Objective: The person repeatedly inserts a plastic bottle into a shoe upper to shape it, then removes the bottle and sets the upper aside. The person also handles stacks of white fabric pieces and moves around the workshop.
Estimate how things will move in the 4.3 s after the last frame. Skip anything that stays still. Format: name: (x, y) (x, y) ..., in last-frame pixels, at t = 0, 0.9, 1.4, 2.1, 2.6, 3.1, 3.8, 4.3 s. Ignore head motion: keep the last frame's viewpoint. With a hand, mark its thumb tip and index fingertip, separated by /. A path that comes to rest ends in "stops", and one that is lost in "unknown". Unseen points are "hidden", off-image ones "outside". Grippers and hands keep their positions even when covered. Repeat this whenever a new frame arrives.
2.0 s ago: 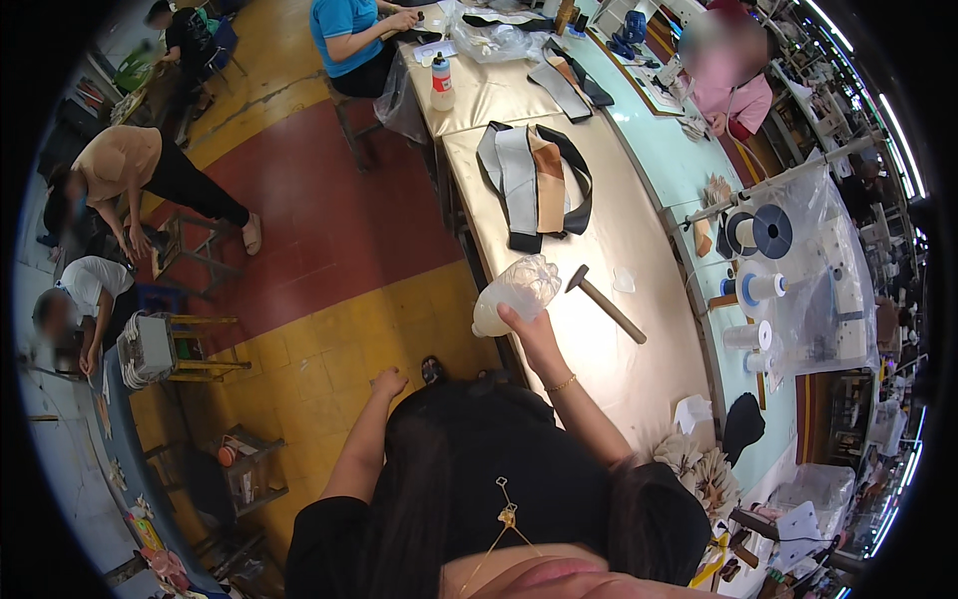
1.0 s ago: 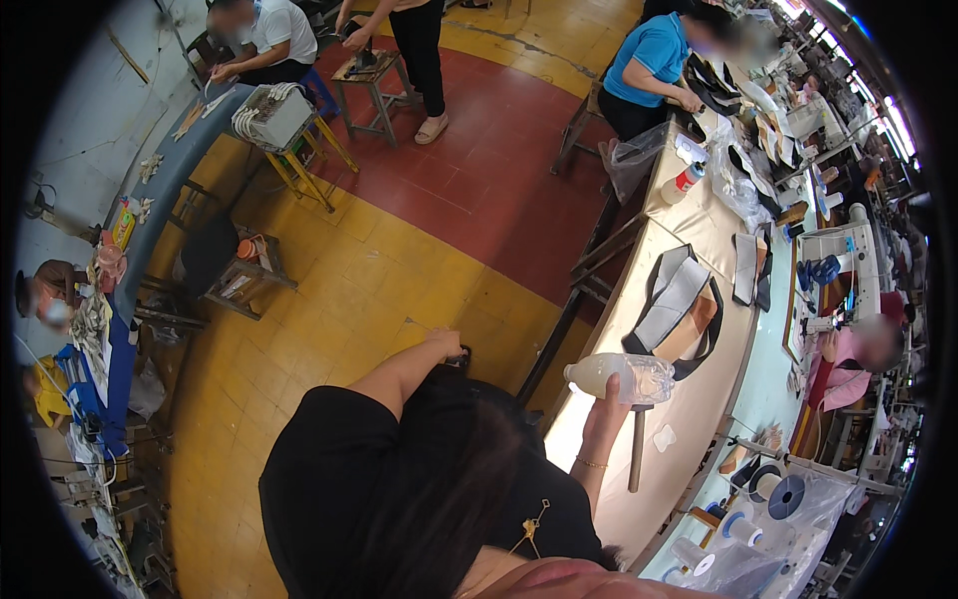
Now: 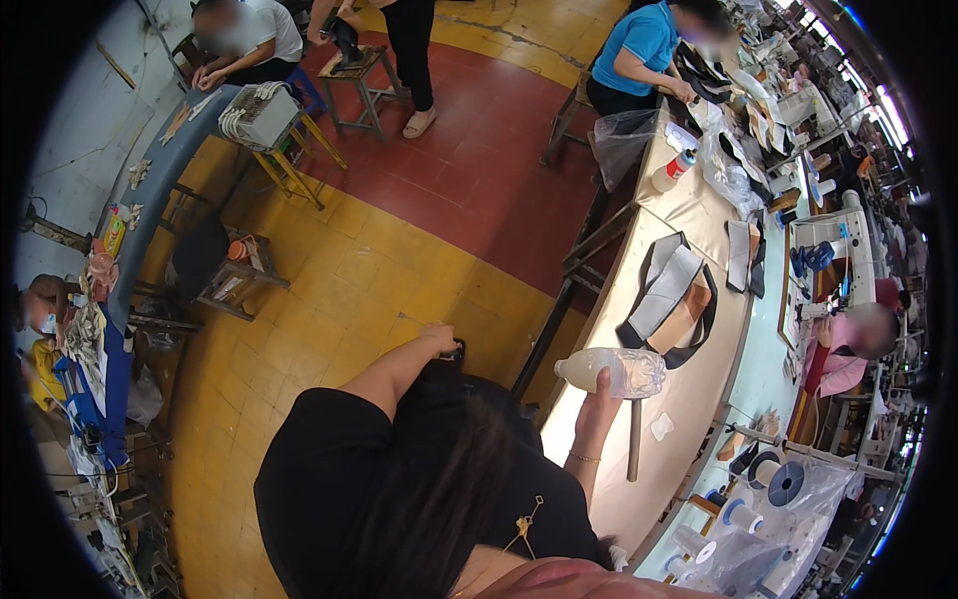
left hand: (460, 346)/(448, 333) (460, 346)/(447, 333) (459, 346)/(446, 334) (458, 346)/(450, 333) (458, 347)/(451, 335) (466, 295)/(461, 288) (458, 213)/(457, 207) (457, 194)/(461, 191)

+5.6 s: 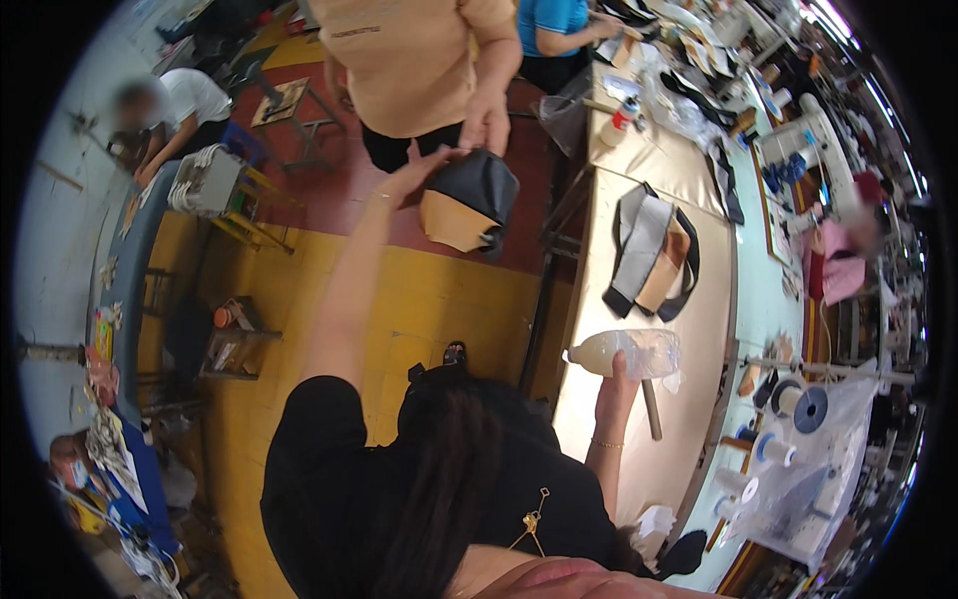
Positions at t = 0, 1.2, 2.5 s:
clear plastic bottle: (624, 353) (584, 310) (501, 369)
black and tan shoe upper: (469, 201) (495, 453) (438, 313)
left hand: (444, 144)/(464, 157) (512, 249)/(483, 279) (460, 278)/(467, 269)
right hand: (621, 352)/(627, 338) (601, 336)/(550, 286) (496, 389)/(508, 357)

